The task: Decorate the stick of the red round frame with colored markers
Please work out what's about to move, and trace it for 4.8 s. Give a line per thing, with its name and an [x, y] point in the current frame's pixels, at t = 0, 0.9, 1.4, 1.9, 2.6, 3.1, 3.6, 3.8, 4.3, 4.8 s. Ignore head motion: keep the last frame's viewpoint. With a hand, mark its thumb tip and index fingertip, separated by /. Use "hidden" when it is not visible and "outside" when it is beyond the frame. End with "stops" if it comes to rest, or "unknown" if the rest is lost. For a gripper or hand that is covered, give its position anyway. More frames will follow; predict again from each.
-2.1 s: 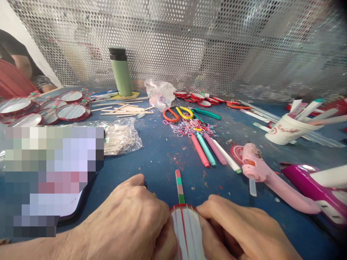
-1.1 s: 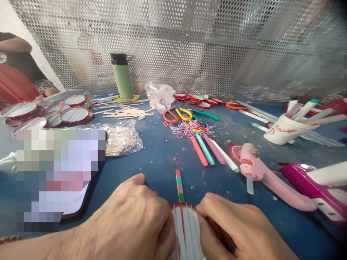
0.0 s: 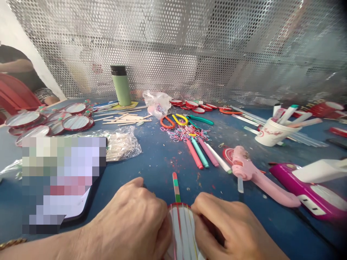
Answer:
left hand: [158, 218]/[148, 245] [150, 226]/[147, 244] [154, 227]/[148, 245] [155, 221]/[148, 242] [154, 223]/[150, 243] [157, 219]/[151, 243] [158, 216]/[150, 242] [156, 219]/[148, 245] [154, 222]/[148, 246] [154, 224]/[151, 244]

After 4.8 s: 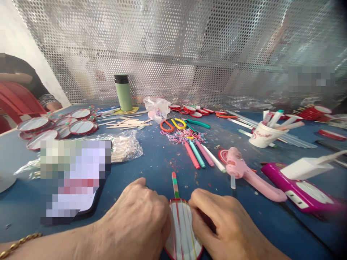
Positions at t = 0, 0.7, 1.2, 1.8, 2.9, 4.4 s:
left hand: [155, 218]/[153, 237] [151, 223]/[151, 238] [157, 218]/[151, 238] [158, 215]/[153, 235] [163, 239]/[155, 224] [161, 203]/[150, 225]

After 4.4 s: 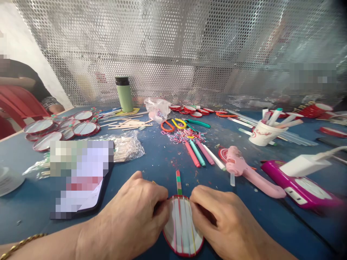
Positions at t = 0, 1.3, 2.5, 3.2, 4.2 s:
red round frame with stick handle: [183, 225] [183, 225] [192, 233] outside [192, 207]
left hand: [163, 200]/[153, 220] [175, 199]/[160, 213] [171, 213]/[169, 224] [183, 227]/[182, 243] [186, 220]/[175, 224]
right hand: [197, 200]/[204, 219] [193, 203]/[199, 217] [211, 217]/[211, 229] unknown

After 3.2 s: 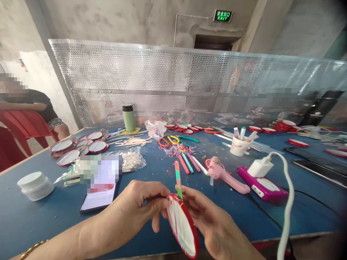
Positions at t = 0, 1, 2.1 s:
red round frame with stick handle: [183, 225] [178, 193] [169, 207]
left hand: [172, 200]/[172, 214] [174, 197]/[169, 205] [159, 190]/[154, 203]
right hand: [213, 238]/[175, 190] [168, 197]/[182, 180] [165, 217]/[175, 204]

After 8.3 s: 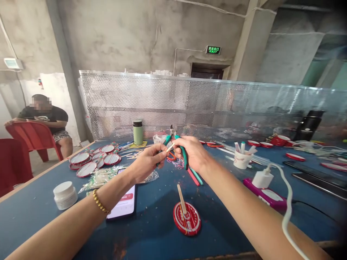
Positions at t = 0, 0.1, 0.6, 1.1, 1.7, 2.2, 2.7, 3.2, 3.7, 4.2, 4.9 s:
green-handled cutting pliers: [176, 145] [180, 146] [183, 144] [181, 154] [177, 161] [174, 163] [174, 163] [173, 163] [174, 164] [169, 158] [165, 161]
thin wooden stick: [169, 149] [172, 150] [173, 149] [158, 150] [163, 150] [164, 153] [165, 154] [165, 154] [165, 154] [159, 149] [156, 152]
left hand: [170, 152]/[167, 154] [173, 153]/[170, 156] [174, 154]/[171, 159] [154, 153]/[157, 155] [159, 152]/[161, 155] [161, 156]/[164, 157] [163, 155]/[167, 160] [164, 156]/[166, 162] [163, 155]/[164, 161] [157, 152]/[160, 157] [159, 156]/[156, 153]
right hand: [170, 143]/[174, 145] [175, 147]/[175, 145] [178, 147]/[176, 144] [181, 163]/[179, 159] [182, 174]/[170, 163] [181, 176]/[169, 156] [181, 174]/[171, 154] [180, 174]/[171, 155] [176, 174]/[170, 166] [168, 166]/[167, 168] [161, 165]/[163, 165]

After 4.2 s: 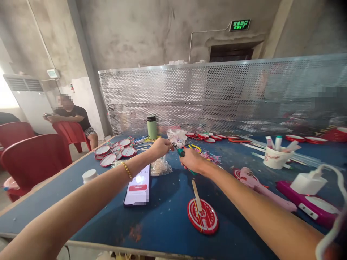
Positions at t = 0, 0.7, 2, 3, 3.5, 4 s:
right hand: [182, 162]/[180, 163] [175, 160]/[176, 161] [173, 161]/[174, 162] [179, 152]/[181, 154] [174, 157]/[177, 156] [177, 157]/[179, 157]

